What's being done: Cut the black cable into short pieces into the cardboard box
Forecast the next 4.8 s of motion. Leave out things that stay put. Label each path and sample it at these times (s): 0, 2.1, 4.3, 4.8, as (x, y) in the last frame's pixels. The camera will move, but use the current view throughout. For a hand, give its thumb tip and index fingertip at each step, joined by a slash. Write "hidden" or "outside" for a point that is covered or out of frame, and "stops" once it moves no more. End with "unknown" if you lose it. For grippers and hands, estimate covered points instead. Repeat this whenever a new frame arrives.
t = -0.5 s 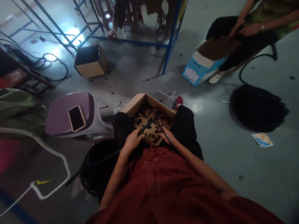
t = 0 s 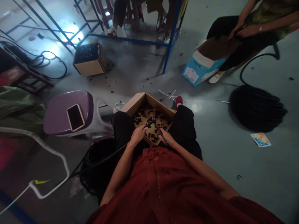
black cable: (145, 127) hidden (140, 121) (139, 122)
scissors: (162, 134) (157, 129) (164, 114) (155, 128)
right hand: (159, 136)/(157, 132) (154, 132)/(154, 131) (158, 116)/(160, 114) (153, 134)/(152, 130)

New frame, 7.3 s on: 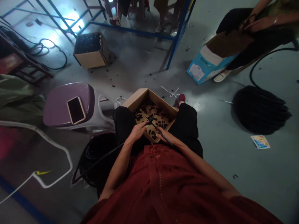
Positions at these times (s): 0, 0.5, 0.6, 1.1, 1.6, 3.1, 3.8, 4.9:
black cable: (148, 123) (149, 125) (149, 125) (149, 125) (148, 125) (155, 132) (159, 131) (156, 130)
scissors: (158, 131) (158, 131) (158, 131) (158, 131) (158, 130) (180, 104) (184, 98) (183, 98)
left hand: (147, 127)/(150, 122) (148, 128)/(150, 123) (148, 128)/(151, 124) (148, 128)/(150, 129) (148, 127)/(150, 127) (151, 140)/(152, 141) (157, 141)/(159, 134) (151, 140)/(152, 140)
right hand: (157, 135)/(155, 131) (158, 135)/(155, 130) (158, 135)/(156, 131) (159, 136)/(156, 132) (159, 135)/(158, 134) (172, 110)/(173, 107) (175, 105)/(177, 102) (176, 106)/(176, 98)

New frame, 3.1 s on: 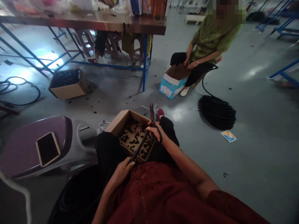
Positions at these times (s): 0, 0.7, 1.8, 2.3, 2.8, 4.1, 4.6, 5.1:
black cable: (137, 152) (140, 150) (138, 150) (139, 145) (137, 143) (127, 145) (127, 149) (129, 148)
scissors: (153, 122) (154, 117) (152, 117) (148, 122) (147, 126) (140, 149) stops
left hand: (134, 161)/(136, 162) (139, 160)/(141, 153) (134, 161)/(137, 161) (139, 150)/(140, 142) (137, 148)/(138, 143) (123, 152)/(126, 146) (127, 153)/(129, 148) unknown
right hand: (148, 128)/(149, 125) (149, 124)/(150, 121) (148, 124)/(148, 118) (143, 129)/(144, 124) (142, 132)/(143, 128) (138, 155)/(137, 150) (139, 155)/(138, 151) (140, 156)/(140, 150)

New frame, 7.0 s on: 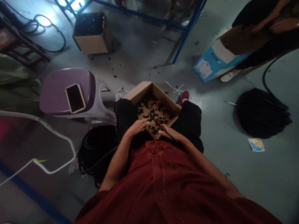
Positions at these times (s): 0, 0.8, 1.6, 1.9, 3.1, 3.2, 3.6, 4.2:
scissors: (161, 127) (162, 129) (162, 129) (162, 129) (168, 123) stops
left hand: (149, 123)/(151, 119) (150, 123)/(152, 120) (150, 125)/(151, 125) (150, 125)/(151, 126) (150, 122)/(151, 123) stops
right hand: (159, 132)/(158, 127) (160, 132)/(159, 128) (162, 132)/(159, 129) (162, 133)/(160, 130) (169, 131)/(165, 129) (170, 130)/(167, 128) (166, 127)/(165, 126) (165, 126)/(164, 125)

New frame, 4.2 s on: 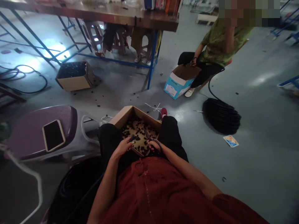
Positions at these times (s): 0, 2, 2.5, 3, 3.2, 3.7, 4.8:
black cable: (131, 140) (126, 138) (130, 138) (129, 139) (132, 139) (131, 141) (135, 142)
left hand: (134, 143)/(135, 141) (128, 142)/(125, 133) (132, 143)/(129, 134) (131, 143)/(129, 134) (134, 144)/(132, 134) (133, 146)/(131, 137) (137, 147)/(135, 138)

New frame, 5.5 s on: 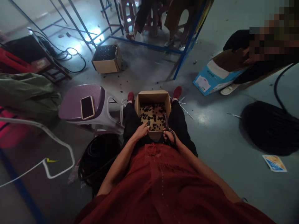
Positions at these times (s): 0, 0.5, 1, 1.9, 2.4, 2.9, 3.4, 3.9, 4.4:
black cable: (148, 124) (149, 121) (146, 112) (149, 115) (151, 115) (150, 115) (150, 115) (150, 110) (150, 111)
scissors: (167, 127) (163, 124) (157, 120) (159, 123) stops
left hand: (149, 127)/(151, 124) (150, 123)/(150, 119) (146, 115)/(147, 114) (150, 116)/(151, 115) (151, 117)/(152, 116) (150, 116)/(151, 116) (150, 116)/(151, 116) (150, 111)/(151, 110) (150, 111)/(151, 111)
right hand: (164, 132)/(164, 130) (161, 131)/(160, 128) (156, 127)/(156, 125) (157, 125)/(157, 122) (161, 126)/(159, 121) (161, 128)/(159, 125) (160, 127)/(158, 125) (160, 123)/(158, 120) (160, 123)/(158, 120)

